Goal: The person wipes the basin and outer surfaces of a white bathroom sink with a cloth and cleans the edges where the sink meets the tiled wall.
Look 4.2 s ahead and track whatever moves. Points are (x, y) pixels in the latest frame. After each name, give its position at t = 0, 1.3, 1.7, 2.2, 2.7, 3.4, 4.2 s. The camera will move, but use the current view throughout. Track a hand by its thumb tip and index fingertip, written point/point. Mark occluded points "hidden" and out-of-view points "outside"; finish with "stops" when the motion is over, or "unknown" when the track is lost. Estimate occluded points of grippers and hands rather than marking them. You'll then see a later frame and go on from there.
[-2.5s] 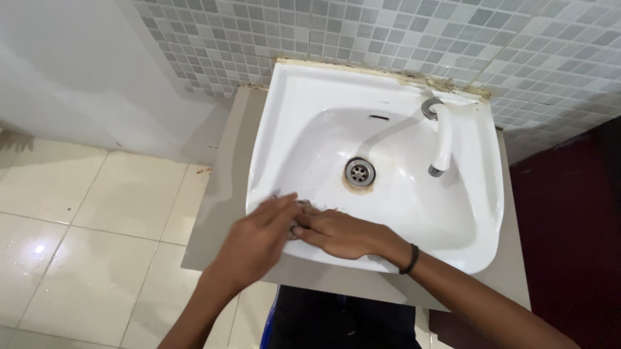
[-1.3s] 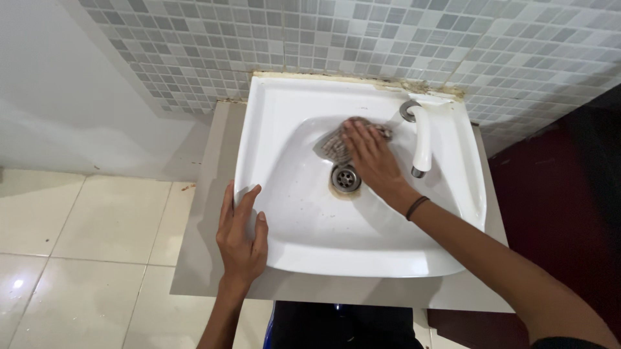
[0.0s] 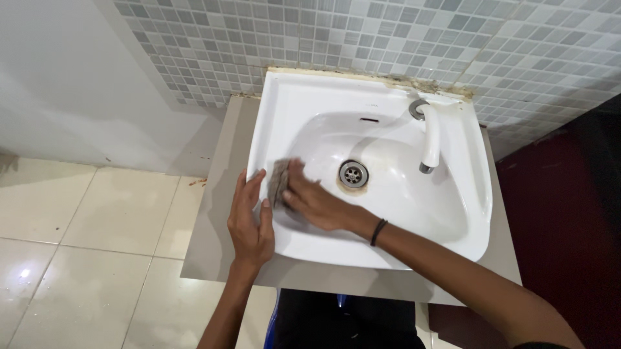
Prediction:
gray checked cleaning cloth: (282, 183) (318, 235) (393, 232) (403, 198) (396, 169) (313, 192) (393, 216)
left hand: (263, 198)/(261, 175) (267, 203)/(268, 181) (294, 208)/(294, 201) (295, 208)/(296, 203) (296, 207)/(297, 205) (299, 208)/(298, 202) (295, 207)/(298, 198)
right hand: (285, 193)/(292, 162) (298, 236)/(301, 198) (384, 234)/(378, 234) (398, 215)/(387, 192) (402, 201)/(393, 177) (288, 219)/(287, 196) (390, 225)/(379, 218)

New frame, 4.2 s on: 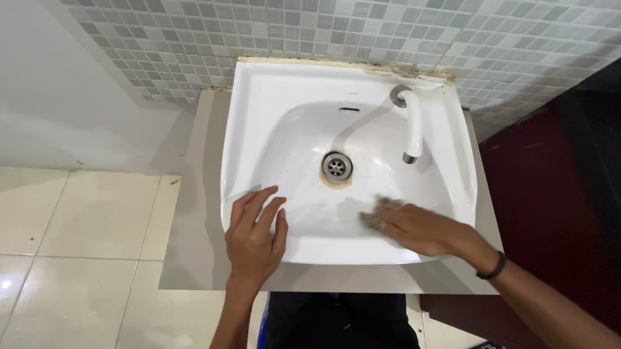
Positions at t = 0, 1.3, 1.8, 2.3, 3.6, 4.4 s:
gray checked cleaning cloth: (381, 213) (321, 90) (304, 91) (252, 70) (241, 124) (235, 170)
left hand: (279, 211)/(281, 201) (263, 218)/(245, 204) (265, 210)/(258, 201) (266, 206)/(261, 204) (257, 204)/(253, 192) (229, 223)/(217, 199)
right hand: (378, 223)/(367, 215) (319, 114)/(321, 85) (306, 112)/(305, 85) (253, 87)/(245, 65) (248, 138)/(234, 110) (246, 201)/(225, 173)

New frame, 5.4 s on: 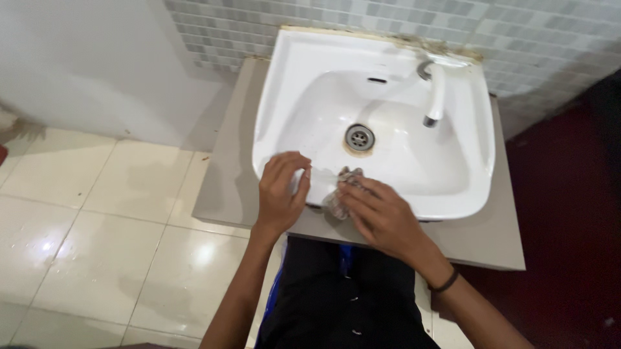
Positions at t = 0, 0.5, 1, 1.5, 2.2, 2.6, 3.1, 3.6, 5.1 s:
gray checked cleaning cloth: (343, 191) (339, 183) (411, 185) (369, 177) (384, 146) (362, 171) (328, 160) (388, 152) (390, 125)
left hand: (307, 169)/(308, 163) (324, 176)/(319, 182) (318, 175)/(317, 177) (315, 173)/(314, 174) (317, 173)/(315, 174) (316, 172)/(314, 173) (317, 173)/(314, 174) (315, 173)/(313, 174) (322, 165)/(313, 157)
right hand: (350, 210)/(339, 193) (345, 190)/(348, 185) (414, 191)/(402, 189) (374, 186)/(364, 178) (389, 167)/(379, 142) (366, 182)/(357, 168) (332, 176)/(319, 157) (393, 173)/(380, 152) (399, 139)/(383, 125)

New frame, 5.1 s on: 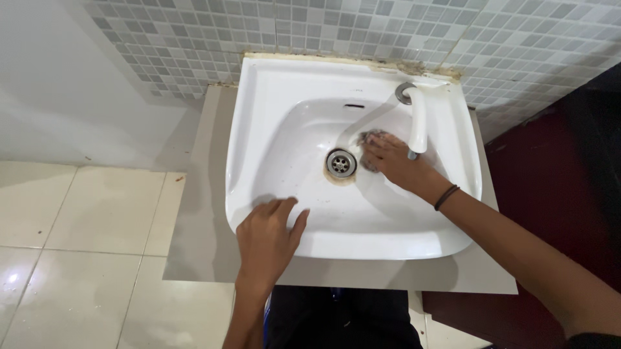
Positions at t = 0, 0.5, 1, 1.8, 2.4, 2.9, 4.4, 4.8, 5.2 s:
gray checked cleaning cloth: (372, 148) (368, 141) (337, 115) (355, 107) (348, 107) (303, 155) (567, 235) (557, 202) (507, 127)
left hand: (304, 212)/(294, 204) (332, 203)/(321, 187) (330, 205)/(321, 189) (334, 205)/(325, 188) (333, 204)/(324, 189) (335, 206)/(318, 218) (539, 213)/(547, 217) (522, 231)/(536, 209) (485, 226)/(496, 198)
right hand: (383, 163)/(365, 149) (378, 158)/(360, 141) (346, 133)/(328, 114) (362, 131)/(348, 104) (353, 134)/(340, 104) (325, 165)/(305, 142) (564, 245)/(585, 237) (561, 188)/(573, 184) (499, 125)/(506, 115)

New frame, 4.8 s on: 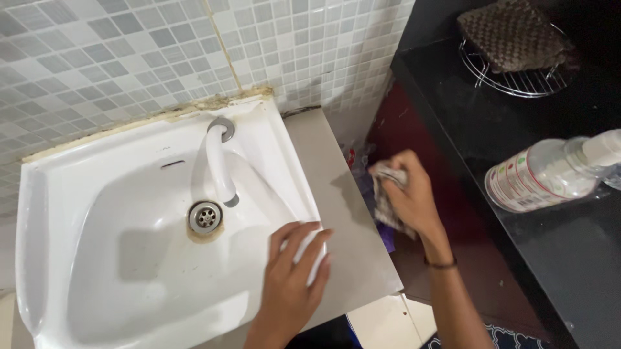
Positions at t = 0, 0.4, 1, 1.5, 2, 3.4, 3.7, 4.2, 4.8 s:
gray checked cleaning cloth: (388, 194) (333, 127) (325, 110) (336, 122) (323, 121) (315, 126) (313, 120) (319, 127) (319, 129)
left hand: (332, 260)/(331, 235) (317, 256)/(311, 227) (320, 259)/(313, 232) (320, 258)/(313, 231) (320, 257)/(313, 230) (317, 258)/(310, 234) (318, 258)/(311, 234) (318, 258)/(311, 235) (325, 263)/(316, 230)
right hand: (387, 178)/(394, 170) (324, 129)/(327, 116) (311, 111)/(313, 103) (317, 129)/(312, 123) (305, 129)/(298, 123) (290, 137)/(287, 134) (287, 129)/(281, 124) (291, 135)/(289, 131) (293, 137)/(291, 134)

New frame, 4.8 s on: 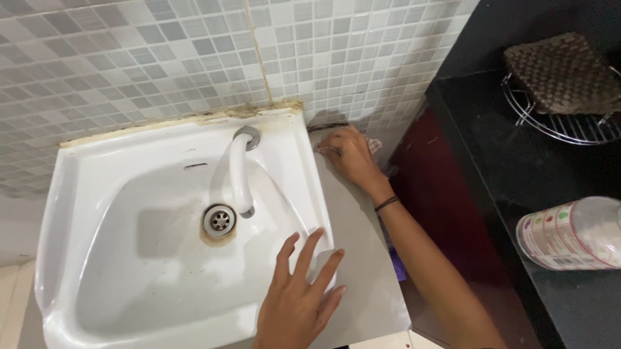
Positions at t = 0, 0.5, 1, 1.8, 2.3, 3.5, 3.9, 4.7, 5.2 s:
gray checked cleaning cloth: (349, 147) (353, 155) (362, 163) (365, 157) (371, 181) (359, 183) (351, 178) (352, 192) (352, 198)
right hand: (322, 152)/(320, 149) (327, 162)/(325, 160) (346, 168)/(340, 164) (350, 157)/(348, 151) (361, 186)/(356, 179) (337, 192)/(332, 189) (328, 184)/(327, 179) (333, 203)/(330, 196) (335, 209)/(332, 202)

